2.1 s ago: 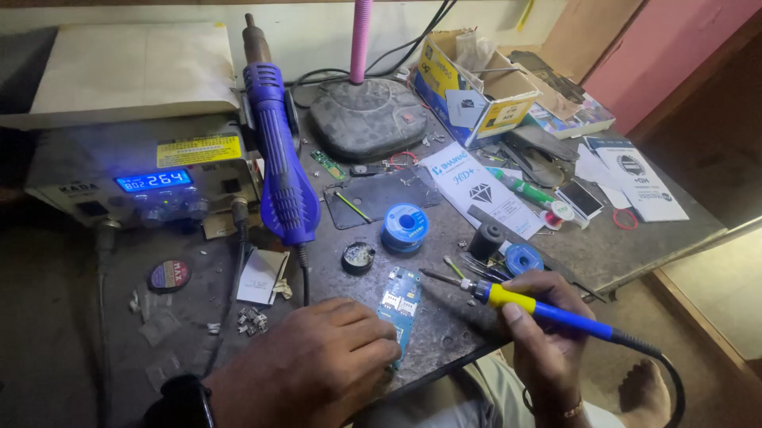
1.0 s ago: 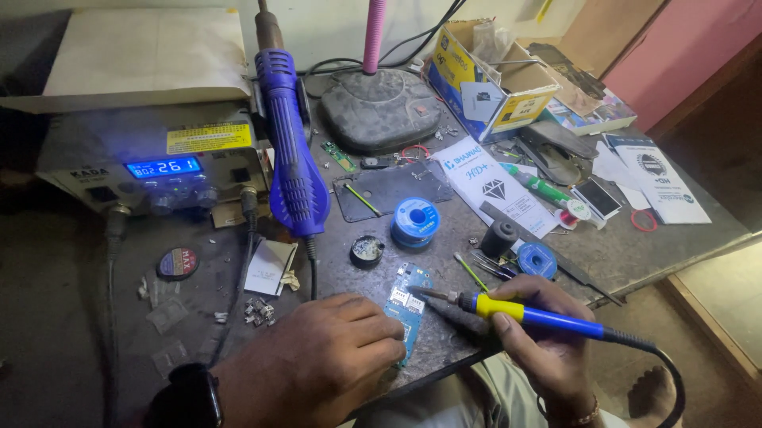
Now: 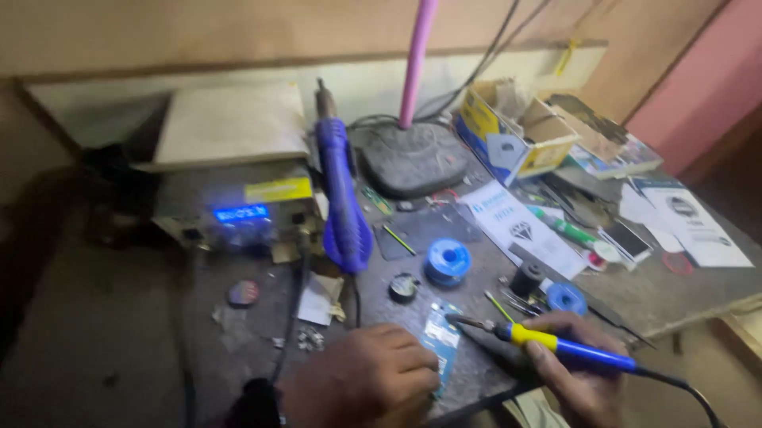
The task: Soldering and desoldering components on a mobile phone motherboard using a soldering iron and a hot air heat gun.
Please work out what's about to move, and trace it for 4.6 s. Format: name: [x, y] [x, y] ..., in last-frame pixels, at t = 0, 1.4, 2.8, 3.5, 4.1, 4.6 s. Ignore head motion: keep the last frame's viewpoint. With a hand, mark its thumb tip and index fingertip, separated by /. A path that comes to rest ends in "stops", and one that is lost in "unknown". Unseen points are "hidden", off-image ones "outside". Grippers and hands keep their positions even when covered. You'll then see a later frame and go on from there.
blue and yellow soldering iron: [545, 342] [555, 319] outside [100, 177] [100, 177] hidden
left hand: [412, 396]/[425, 385] [192, 233]/[148, 181] [5, 154]/outside [89, 199]/[53, 143] [408, 318]/[418, 302] [443, 375]/[424, 330]
right hand: [532, 347]/[530, 327] [549, 327]/[545, 304] [524, 295]/[529, 264] [510, 299]/[509, 271] [509, 276]/[511, 255] [507, 276]/[506, 258]

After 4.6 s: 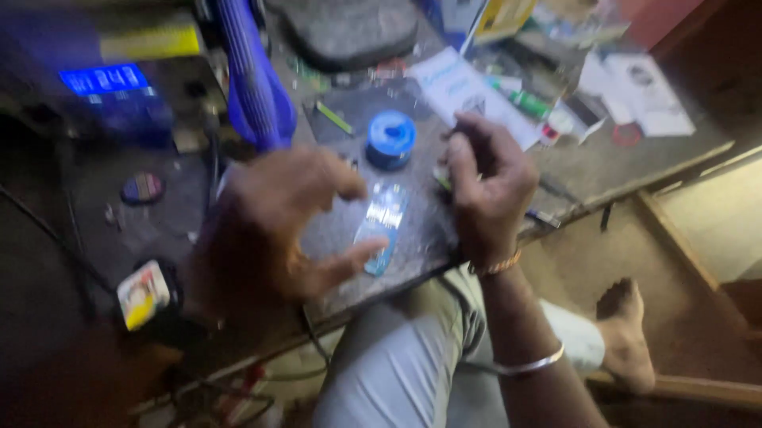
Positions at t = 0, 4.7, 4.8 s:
right hand: [459, 139]/[459, 117] [551, 162]/[480, 128] [499, 165]/[451, 142]

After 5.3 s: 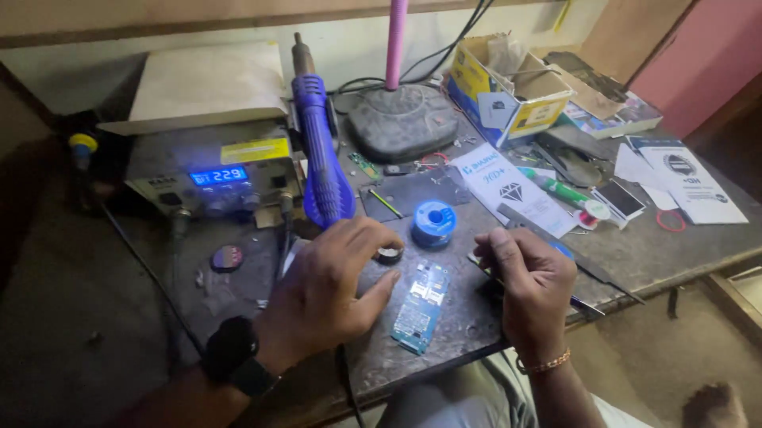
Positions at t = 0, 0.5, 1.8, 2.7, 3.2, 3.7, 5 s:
blue phone motherboard: [420, 307] [420, 307] [420, 307] [420, 307] [414, 287] stops
small round flux tin: [388, 252] [388, 252] [397, 253] [403, 259] [396, 260] stops
tiny metal component: [474, 257] hidden [423, 248] [456, 267] [441, 266] [430, 276] [436, 270]
left hand: [395, 282]/[395, 248] [393, 264]/[397, 213] [400, 267]/[401, 204] [398, 271]/[399, 205] [420, 328]/[396, 309] [414, 335]/[385, 316] [416, 334]/[391, 314]
right hand: [502, 234]/[483, 243] [476, 237]/[476, 239] [434, 271]/[432, 247] [468, 279]/[466, 265] [455, 279]/[451, 263] [443, 289]/[440, 275] [443, 281]/[443, 270]

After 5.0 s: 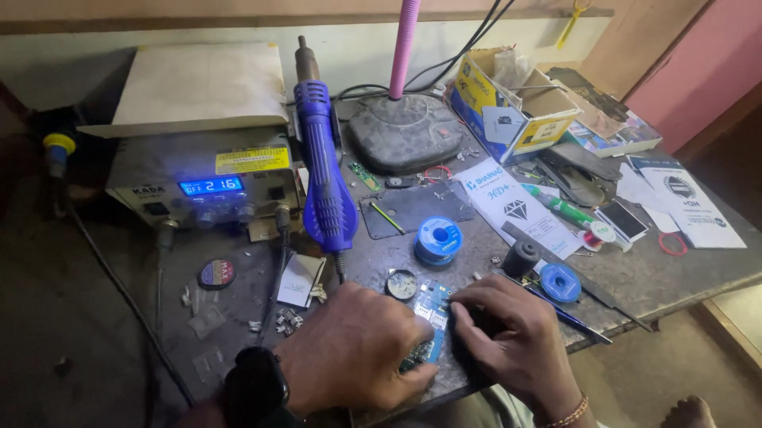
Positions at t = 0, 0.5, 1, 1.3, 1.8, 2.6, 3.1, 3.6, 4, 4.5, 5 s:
left hand: [429, 376]/[401, 351] [431, 377]/[403, 355] [433, 394]/[401, 356] [433, 391]/[397, 359] [434, 392]/[401, 362] [447, 369]/[436, 345] [437, 373]/[432, 349] [431, 378]/[429, 349] [441, 371]/[428, 346] [426, 352]/[424, 334] [409, 318]/[419, 282]
right hand: [455, 313]/[455, 300] [456, 317]/[450, 301] [453, 320]/[450, 305] [452, 319]/[450, 307] [451, 318]/[451, 307] [472, 320]/[473, 306] [478, 315]/[475, 298] [475, 307]/[473, 294] [481, 304]/[478, 289] [483, 320]/[475, 302] [479, 320]/[475, 304]

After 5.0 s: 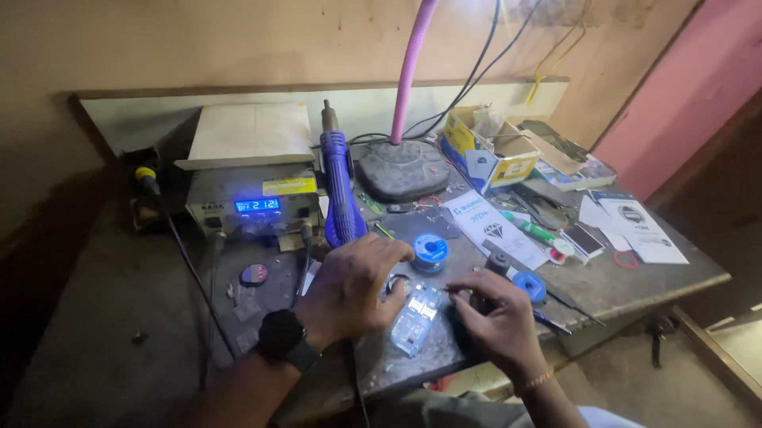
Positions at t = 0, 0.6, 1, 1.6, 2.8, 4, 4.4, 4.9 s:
tiny metal component: hidden hidden hidden hidden hidden [433, 292] [438, 288] [410, 271]
left hand: [401, 284]/[407, 257] [421, 326]/[403, 301] [414, 335]/[395, 317] [406, 342]/[397, 319] [402, 326]/[392, 307] [400, 287]/[398, 256] [395, 286]/[399, 249] [397, 290]/[396, 249]
right hand: [457, 299]/[453, 286] [441, 305]/[438, 293] [437, 302]/[435, 293] [437, 302]/[437, 294] [433, 307]/[436, 299] [441, 303]/[440, 290] [447, 301]/[445, 285] [421, 279]/[420, 266]

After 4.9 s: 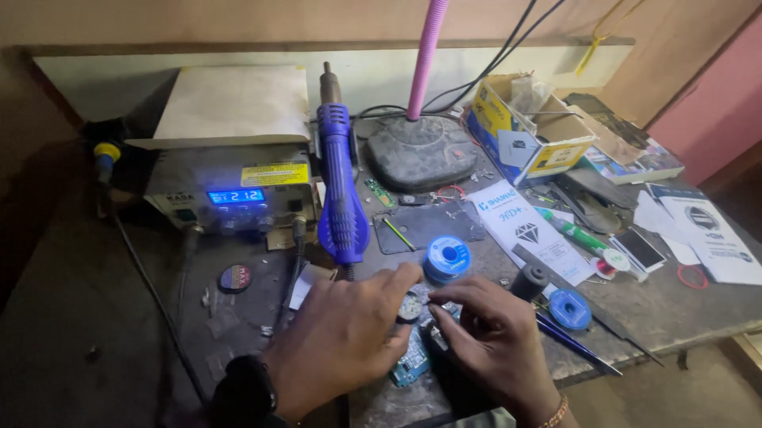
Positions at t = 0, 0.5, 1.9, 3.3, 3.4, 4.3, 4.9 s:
tiny metal component: [426, 301] hidden hidden [487, 316] [488, 316] [424, 315] [422, 310]
left hand: [409, 333]/[411, 278] [404, 297]/[404, 261] [412, 297]/[405, 285] [327, 245]/[368, 205] [327, 244]/[373, 207] [400, 324]/[423, 268] [394, 321]/[427, 267]
right hand: [441, 313]/[440, 296] [440, 326]/[436, 299] [488, 330]/[491, 312] [504, 323]/[501, 309] [502, 322]/[498, 309] [433, 327]/[434, 310] [435, 319]/[436, 306]

